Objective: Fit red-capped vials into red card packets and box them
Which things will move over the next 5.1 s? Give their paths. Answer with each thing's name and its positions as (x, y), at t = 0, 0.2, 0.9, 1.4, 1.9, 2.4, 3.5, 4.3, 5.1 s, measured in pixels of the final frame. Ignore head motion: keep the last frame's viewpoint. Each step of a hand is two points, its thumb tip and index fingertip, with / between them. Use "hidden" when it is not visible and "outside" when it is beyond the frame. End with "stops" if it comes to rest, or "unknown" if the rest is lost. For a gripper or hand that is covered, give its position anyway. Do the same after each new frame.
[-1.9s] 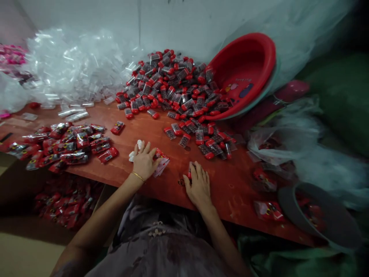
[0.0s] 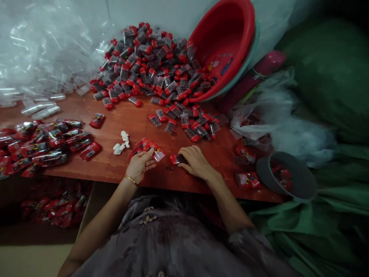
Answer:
red-capped vial: (178, 159) (177, 168) (172, 165) (167, 160) (159, 160) (157, 158) hidden hidden hidden
red card packet: (155, 152) (157, 153) (158, 154) (154, 152) (149, 154) (151, 155) (75, 152) stops
red-capped vial: hidden hidden hidden hidden hidden hidden (179, 153) (186, 156) (186, 160)
red card packet: hidden hidden hidden hidden hidden hidden (147, 147) (158, 151) (162, 155)
left hand: (156, 148)/(153, 152) (158, 148)/(156, 153) (165, 157)/(160, 153) (162, 155)/(160, 159) (160, 154)/(158, 154) (162, 156)/(164, 154) (151, 150)/(151, 146) (162, 152)/(160, 157) (164, 151)/(159, 155)
right hand: (179, 164)/(177, 156) (176, 173)/(176, 164) (168, 170)/(170, 161) (164, 163)/(166, 154) (156, 164)/(157, 155) (163, 159)/(163, 158) (180, 162)/(177, 156) (164, 150)/(162, 160) (193, 167)/(196, 157)

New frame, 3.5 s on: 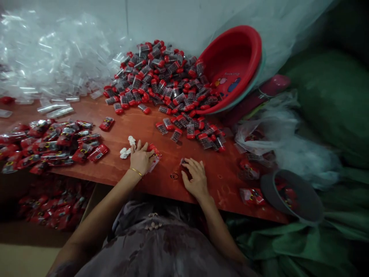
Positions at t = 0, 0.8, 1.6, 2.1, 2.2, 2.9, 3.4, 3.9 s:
red-capped vial: (184, 162) (193, 165) (191, 170) (190, 175) (190, 181) (188, 186) stops
red card packet: (153, 153) (165, 159) (169, 162) (168, 165) (171, 167) (173, 170) stops
left hand: (157, 156)/(157, 153) (170, 160)/(166, 164) (171, 159)/(166, 162) (171, 160)/(168, 167) (173, 161)/(170, 167) (176, 164)/(173, 169) (177, 167)/(175, 170) (178, 167)/(177, 172)
right hand: (185, 171)/(182, 165) (172, 158)/(169, 167) (198, 177)/(201, 168) (198, 178)/(191, 171) (198, 181)/(189, 177) (196, 184)/(187, 184) (192, 180)/(184, 182) (192, 181)/(184, 184)

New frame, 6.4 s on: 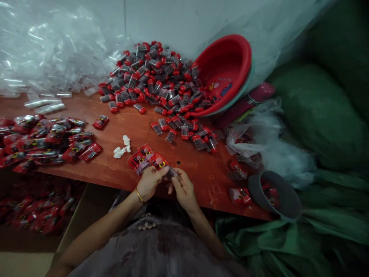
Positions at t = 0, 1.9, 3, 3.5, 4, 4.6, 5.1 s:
red card packet: (161, 163) (66, 142) stops
red-capped vial: hidden hidden (175, 169) (171, 173) stops
red card packet: hidden (163, 152) (159, 159) (163, 166) (163, 156) (161, 164) (156, 162)
left hand: (170, 167)/(168, 170) (160, 157)/(157, 155) (158, 157)/(155, 161) (165, 165)/(162, 166) (165, 165)/(160, 162) (161, 158)/(158, 158) (156, 155)/(153, 158)
right hand: (172, 176)/(170, 171) (165, 153)/(162, 162) (176, 175)/(173, 180) (170, 176)/(169, 180) (169, 170)/(165, 175) (170, 172)/(164, 176) (172, 182)/(168, 166)

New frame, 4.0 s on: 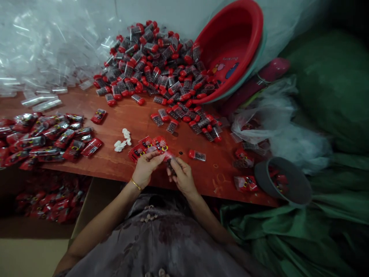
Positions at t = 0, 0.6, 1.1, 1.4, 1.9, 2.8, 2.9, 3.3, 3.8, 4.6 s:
red card packet: (161, 147) (159, 155) (154, 152) (156, 157) (152, 149) (87, 133) (81, 136) stops
red-capped vial: (197, 155) (197, 155) (197, 155) (197, 155) (197, 155) (193, 153) (196, 155) (185, 155) (188, 156) (189, 159)
red card packet: hidden hidden hidden hidden hidden hidden hidden (149, 145) (160, 144) (164, 150)
left hand: (166, 156)/(161, 154) (161, 150)/(159, 150) (156, 147)/(154, 150) (157, 149)/(156, 151) (163, 154)/(160, 152) (98, 131)/(107, 134) (84, 129)/(97, 131) (151, 149)/(151, 146) (160, 152)/(159, 142) (163, 148)/(158, 154)
right hand: (171, 161)/(167, 166) (171, 163)/(166, 167) (174, 173)/(169, 157) (171, 170)/(167, 157) (166, 164)/(166, 150) (182, 152)/(188, 144) (190, 156)/(196, 147) (182, 157)/(187, 149) (167, 150)/(162, 153) (187, 162)/(189, 160)

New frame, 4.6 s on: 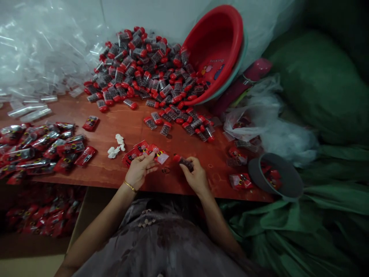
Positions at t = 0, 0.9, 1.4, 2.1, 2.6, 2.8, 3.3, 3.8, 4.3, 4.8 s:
red-capped vial: (184, 162) (172, 171) (170, 166) (162, 161) (156, 160) (157, 160) (156, 160) hidden hidden hidden
red card packet: (158, 155) (161, 164) (156, 157) (149, 155) (146, 152) (149, 156) (148, 155) (101, 149) (72, 150) (72, 150)
left hand: (156, 152)/(152, 159) (158, 160)/(157, 163) (164, 163)/(159, 161) (156, 154)/(158, 155) (154, 151)/(157, 150) (159, 155)/(162, 154) (155, 156)/(159, 157) (112, 148)/(118, 150) (145, 152)/(143, 144) (150, 152)/(152, 148)
right hand: (183, 165)/(185, 162) (173, 173)/(173, 174) (166, 167)/(167, 165) (160, 166)/(160, 164) (155, 165)/(155, 162) (155, 164)/(153, 165) (155, 165)/(156, 166) (170, 138)/(175, 134) (182, 154)/(182, 146) (169, 157)/(170, 148)

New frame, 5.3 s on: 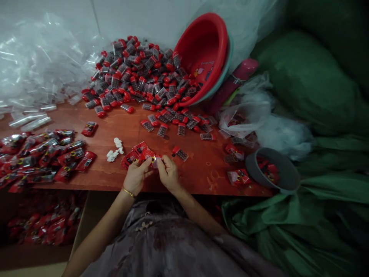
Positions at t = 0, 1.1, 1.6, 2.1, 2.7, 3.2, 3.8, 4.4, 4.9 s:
red-capped vial: (180, 153) (171, 173) (168, 175) (166, 172) (163, 171) (160, 169) (155, 167) hidden hidden
red card packet: (151, 157) (153, 163) (154, 166) (152, 163) (151, 160) (151, 160) (149, 157) (152, 155) (140, 154)
left hand: (153, 158)/(152, 160) (155, 160)/(154, 163) (156, 163)/(155, 164) (156, 162)/(156, 164) (162, 165)/(160, 165) (161, 161)/(162, 165) (159, 158)/(161, 157) (157, 160)/(160, 163) (148, 158)/(151, 161)
right hand: (158, 159)/(160, 167) (178, 172)/(180, 186) (172, 172)/(179, 185) (171, 170)/(176, 182) (169, 167)/(168, 180) (166, 166)/(163, 177) (162, 169)/(157, 175) (163, 163)/(157, 166) (148, 162)/(151, 171)

